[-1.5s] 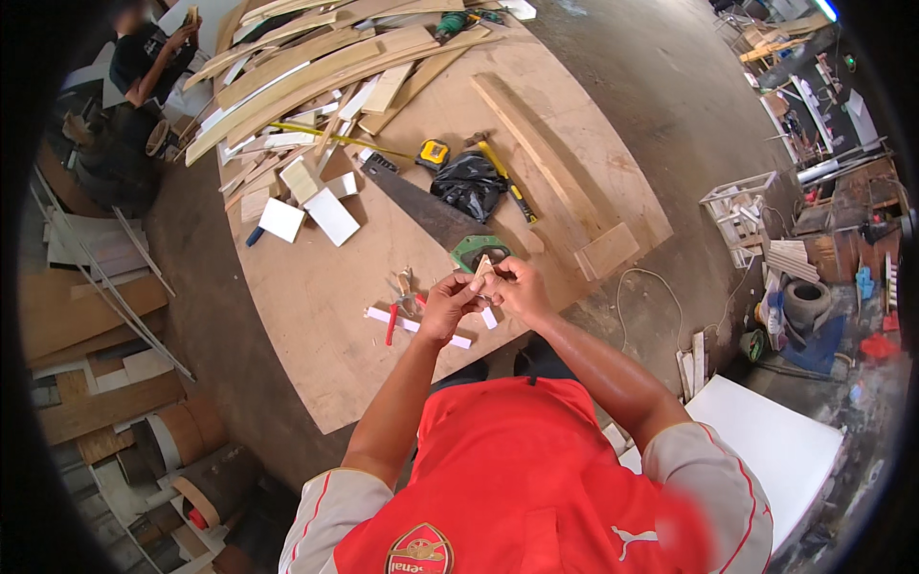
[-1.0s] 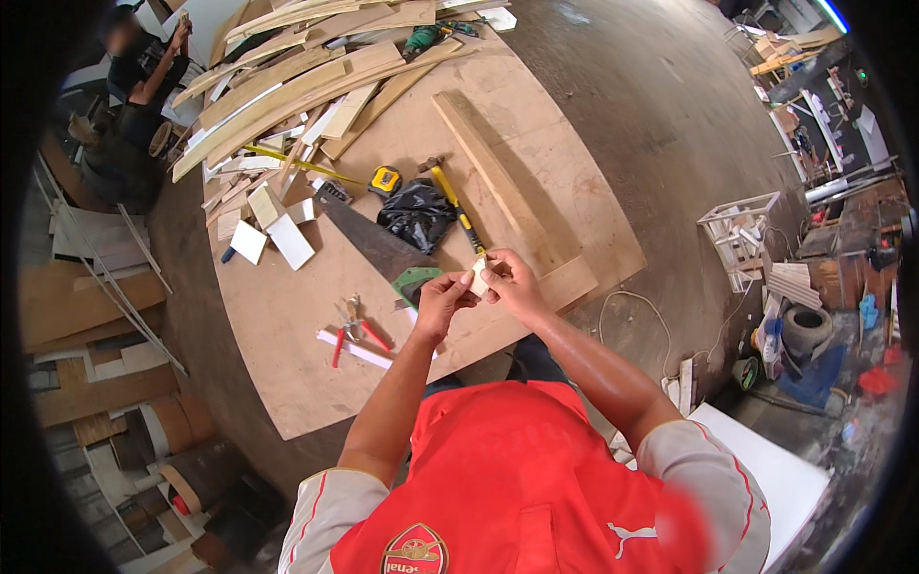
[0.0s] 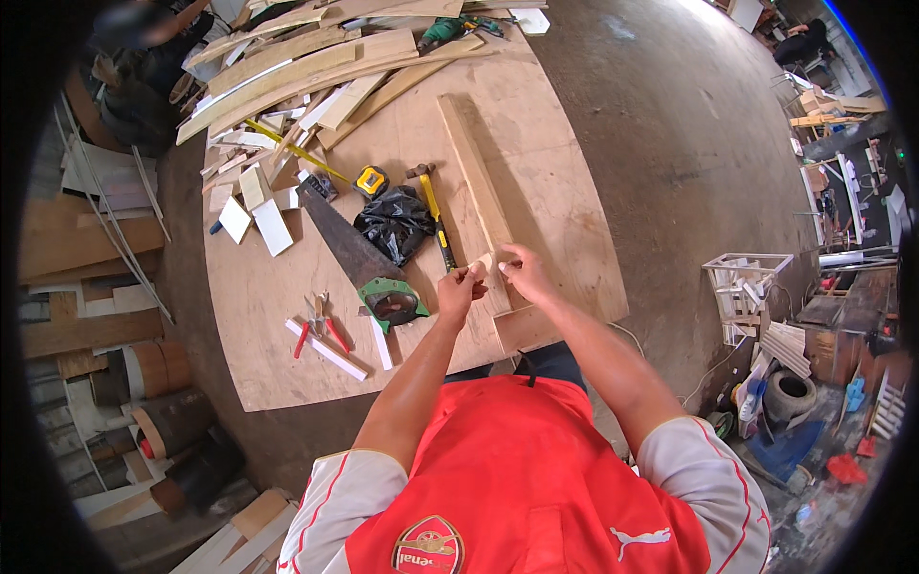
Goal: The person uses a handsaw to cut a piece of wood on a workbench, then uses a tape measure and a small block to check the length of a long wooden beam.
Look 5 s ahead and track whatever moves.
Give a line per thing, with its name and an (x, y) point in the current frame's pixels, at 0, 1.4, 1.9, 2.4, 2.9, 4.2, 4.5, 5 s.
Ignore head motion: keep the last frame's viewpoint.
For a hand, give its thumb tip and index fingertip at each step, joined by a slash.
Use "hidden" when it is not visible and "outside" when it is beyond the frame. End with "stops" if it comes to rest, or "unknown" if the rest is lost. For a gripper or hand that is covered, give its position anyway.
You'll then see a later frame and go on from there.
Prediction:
left hand: (477, 266)/(481, 271) (477, 263)/(471, 257) (485, 258)/(475, 245) (481, 253)/(478, 258) (487, 265)/(483, 266) (478, 257)/(479, 254) (475, 251)/(486, 261) (477, 250)/(486, 268)
right hand: (501, 265)/(502, 250) (504, 268)/(509, 258) (518, 273)/(522, 264) (519, 275)/(523, 266) (519, 280)/(525, 268) (514, 297)/(534, 266) stops

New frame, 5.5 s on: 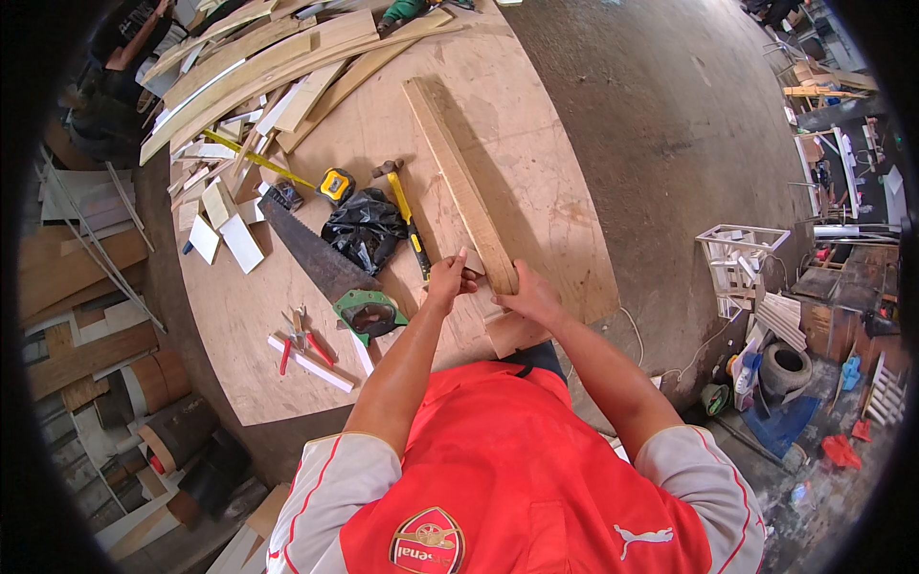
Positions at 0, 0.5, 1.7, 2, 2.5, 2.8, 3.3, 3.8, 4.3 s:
small white-faced wooden wedge block: (472, 263) (465, 261) (497, 254) (517, 233) (517, 243) (510, 246) (509, 256) (523, 242) (566, 246)
long wooden beam with crosspiece base: (464, 192) (464, 192) (463, 193) (461, 190) (467, 193) (482, 182) (474, 162) (471, 139) (506, 168)
left hand: (462, 251)/(470, 265) (465, 261)/(458, 254) (469, 258)/(471, 259) (473, 245)/(472, 246) (470, 245)/(466, 241) (468, 243)/(470, 236) (458, 241)/(461, 228) (491, 236)/(489, 216) (533, 263)/(500, 228)
right hand: (496, 300)/(516, 266) (496, 299)/(517, 270) (502, 266)/(498, 245) (521, 246)/(516, 227) (517, 240)/(517, 244) (512, 238)/(509, 247) (513, 258)/(513, 241) (526, 249)/(536, 260) (569, 259)/(575, 252)

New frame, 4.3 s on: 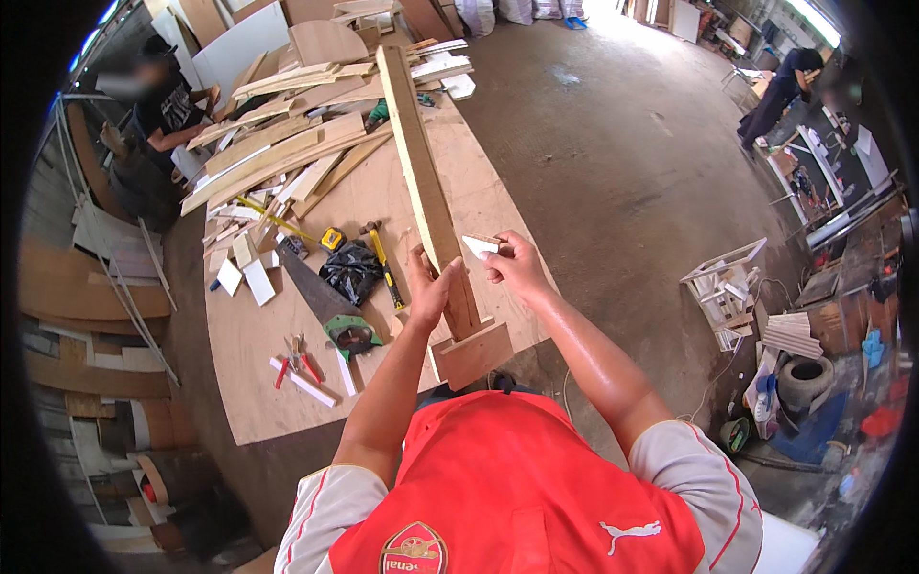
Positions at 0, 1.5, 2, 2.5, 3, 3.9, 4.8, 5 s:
small white-faced wooden wedge block: (480, 247) (462, 283) (448, 267) (463, 278) stops
long wooden beam with crosspiece base: (428, 197) (446, 235) (446, 235) (446, 235) (446, 235) (451, 237) (448, 236) (444, 227)
left hand: (457, 263)/(434, 244) (456, 298)/(442, 280) (446, 266)/(448, 265) (451, 268)/(452, 279) (460, 293)/(455, 283) (448, 283)/(454, 290) (447, 283)/(461, 288) (448, 275)/(456, 282)
right hand: (483, 256)/(489, 252) (464, 290)/(468, 277) (457, 274)/(456, 267) (467, 273)/(469, 269) (473, 265)/(476, 281) (460, 291)/(465, 279) (463, 291)/(467, 279) (467, 288)/(471, 273)

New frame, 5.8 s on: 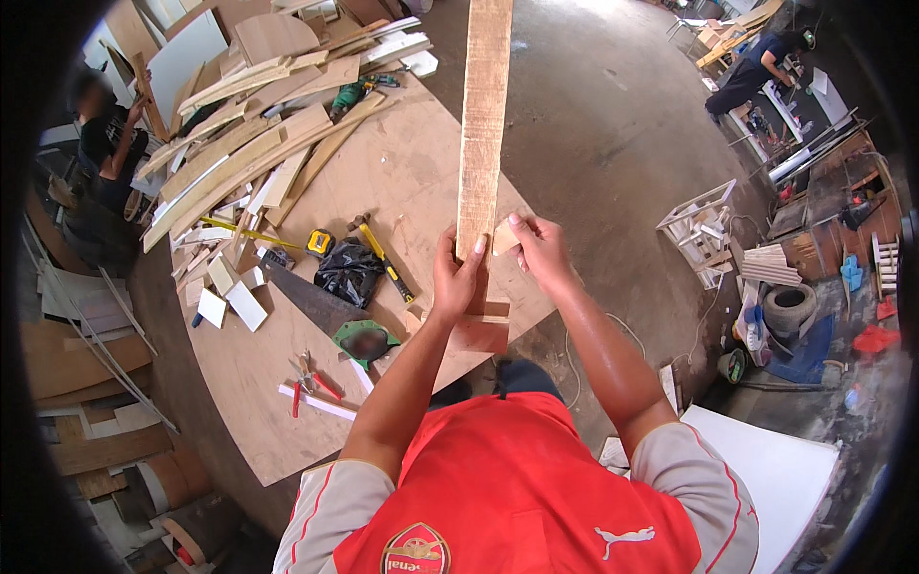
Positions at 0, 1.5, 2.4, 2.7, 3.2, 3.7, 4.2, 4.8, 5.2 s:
small white-faced wooden wedge block: (504, 237) (452, 239) (489, 257) (494, 254) (497, 251) (499, 252) (502, 249) (502, 245) (527, 221)
long wooden beam with crosspiece base: (481, 151) (379, 128) (417, 104) (424, 104) (426, 105) (432, 103) (411, 138) (410, 143) (462, 135)
left hand: (482, 240)/(469, 225) (404, 253)/(399, 234) (430, 242)/(423, 219) (438, 245)/(428, 220) (441, 240)/(434, 218) (446, 238)/(437, 219) (429, 234)/(437, 223) (411, 234)/(457, 222) (489, 257)/(502, 233)
right hand: (512, 218)/(508, 235) (452, 250)/(449, 230) (490, 243)/(499, 249) (498, 249)/(498, 247) (501, 250)/(497, 239) (497, 255)/(490, 241) (509, 245)/(498, 230) (498, 263)/(501, 238) (518, 224)/(524, 227)

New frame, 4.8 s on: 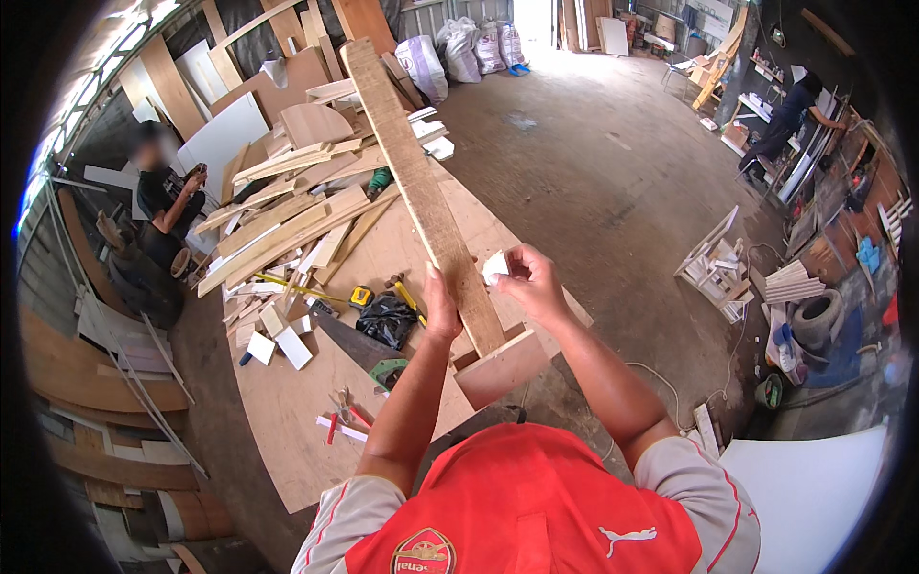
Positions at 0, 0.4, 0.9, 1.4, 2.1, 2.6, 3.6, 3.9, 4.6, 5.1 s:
small white-faced wooden wedge block: (495, 267) (513, 249) (478, 262) (452, 272) (464, 289) (462, 293) (463, 289) (465, 289) (466, 292) (470, 296)
long wooden beam with crosspiece base: (425, 201) (458, 191) (449, 193) (471, 185) (479, 191) stops
left hand: (429, 263)/(464, 258) (484, 273)/(497, 261) (483, 270)/(486, 262) (447, 276)/(438, 263) (463, 297)/(456, 283) (454, 292)/(454, 283) (461, 291)/(453, 280) (467, 295)/(453, 281) (466, 297)/(463, 290) (471, 296)/(470, 288)
right hand: (493, 280)/(494, 262) (506, 251)/(512, 254) (467, 246)/(480, 221) (468, 247)/(479, 222) (476, 258)/(485, 235) stops

